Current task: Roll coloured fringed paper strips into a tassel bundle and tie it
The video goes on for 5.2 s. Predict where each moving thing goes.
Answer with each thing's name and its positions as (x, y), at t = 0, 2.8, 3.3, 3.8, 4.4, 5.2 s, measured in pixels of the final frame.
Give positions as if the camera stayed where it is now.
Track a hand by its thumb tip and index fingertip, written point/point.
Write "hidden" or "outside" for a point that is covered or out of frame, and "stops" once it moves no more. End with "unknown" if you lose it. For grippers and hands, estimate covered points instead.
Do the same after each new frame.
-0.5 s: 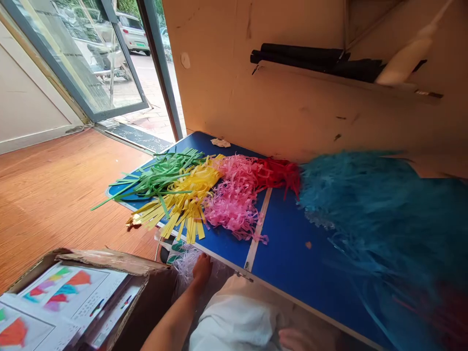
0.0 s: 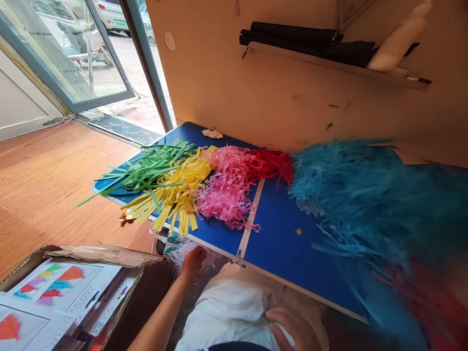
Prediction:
orange fringed paper strip: hidden hidden outside outside (374, 267) (273, 223)
right hand: (273, 324)/(266, 319) (452, 310)/(452, 314) outside outside (403, 275)/(385, 251) (248, 259)/(260, 235)

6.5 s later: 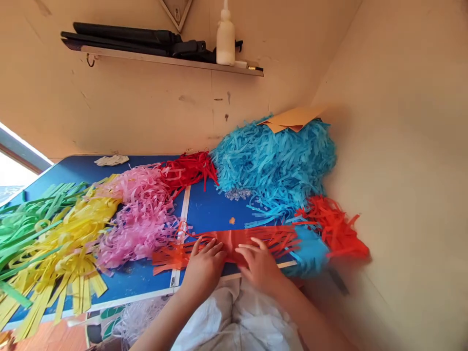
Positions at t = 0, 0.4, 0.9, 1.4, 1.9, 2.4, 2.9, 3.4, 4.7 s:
left hand: (220, 258)/(228, 255) (222, 251)/(221, 254) (221, 238)/(216, 244) (220, 237)/(218, 237) (220, 257)/(226, 251) (222, 243)/(226, 245) (220, 241)/(221, 245) (229, 244)/(228, 243) (222, 236)/(218, 239)
right hand: (242, 268)/(235, 255) (244, 242)/(245, 251) (246, 237)/(248, 244) (248, 235)/(250, 235) (250, 253)/(242, 248) (247, 249)/(242, 241) (250, 239)/(246, 240) (247, 242)/(243, 244) (249, 249)/(245, 250)

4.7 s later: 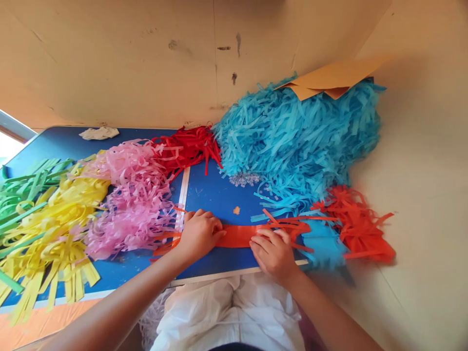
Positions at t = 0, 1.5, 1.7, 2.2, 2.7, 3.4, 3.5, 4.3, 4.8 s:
orange fringed paper strip: (238, 236) (240, 236) (239, 238) (237, 246) (236, 244) stops
left hand: (223, 227)/(219, 230) (232, 239)/(234, 236) (229, 238)/(234, 235) (218, 248)/(224, 249) (220, 238)/(216, 248) (218, 237)/(215, 247) (218, 237)/(214, 245) (226, 248)/(227, 246) (219, 241)/(223, 245)
right hand: (254, 244)/(249, 244) (250, 248)/(245, 249) (247, 250)/(243, 246) (255, 247)/(252, 251) (254, 236)/(261, 247) (253, 233)/(262, 246) (253, 234)/(262, 245) (244, 243)/(246, 249) (249, 237)/(250, 243)

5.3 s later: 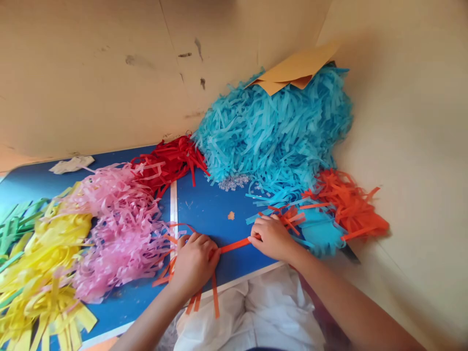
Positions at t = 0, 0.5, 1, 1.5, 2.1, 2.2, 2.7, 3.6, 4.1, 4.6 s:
orange fringed paper strip: (234, 246) (232, 242) (234, 245) (232, 247) (236, 250) (236, 250) (239, 247) (226, 281) (232, 330) (241, 330)
left hand: (219, 247)/(216, 254) (219, 245)/(232, 247) (228, 248)/(230, 249) (217, 251)/(223, 252) (218, 253)/(216, 259) (218, 252)/(216, 259) (224, 255)/(233, 253) (217, 286)/(225, 286) (233, 316)/(245, 316) (244, 311)/(249, 312)
right hand: (252, 235)/(259, 240) (239, 240)/(244, 245) (238, 239)/(243, 243) (245, 240)/(242, 244) (252, 238)/(256, 244) (253, 237)/(257, 243) (252, 239)/(250, 242) (235, 278)/(228, 282) (243, 304)/(231, 306) (252, 291)/(252, 296)

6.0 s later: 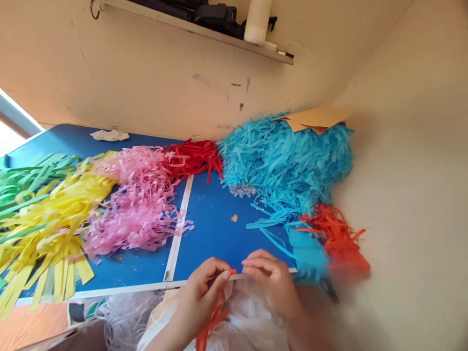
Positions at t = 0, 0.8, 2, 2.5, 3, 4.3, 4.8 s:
orange fringed paper strip: (218, 307) (231, 290) (235, 297) (232, 300) (226, 301) (215, 324) (224, 329)
left hand: (231, 267)/(231, 278) (236, 285)/(242, 290) (237, 291)/(240, 301) (239, 296)/(240, 301) (238, 300)/(235, 306) (222, 296)/(216, 299) (251, 311)/(244, 321)
right hand: (249, 260)/(244, 259) (250, 286)/(246, 285) (250, 295)/(246, 295) (246, 296)/(246, 292) (250, 298)/(249, 304) (258, 321)/(258, 328) (377, 327)/(361, 324)

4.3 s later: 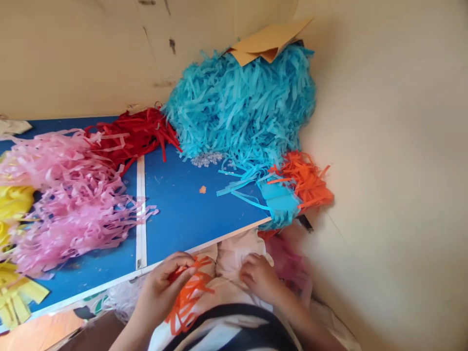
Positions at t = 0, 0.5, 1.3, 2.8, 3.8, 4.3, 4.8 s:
orange fringed paper strip: (189, 295) (206, 292) (204, 297) (214, 294) (215, 281) hidden hidden
thin white ribbon: hidden (275, 253) (257, 243) hidden (245, 256) (268, 242) (288, 230)
left hand: (191, 270)/(188, 274) (230, 269)/(225, 278) (216, 263)/(216, 266) (219, 269)/(213, 269) (227, 264)/(229, 258) unknown
right hand: (242, 271)/(243, 276) (330, 247)/(319, 248) (290, 242)/(282, 252) (220, 269)/(213, 271) (263, 241)/(260, 252) unknown

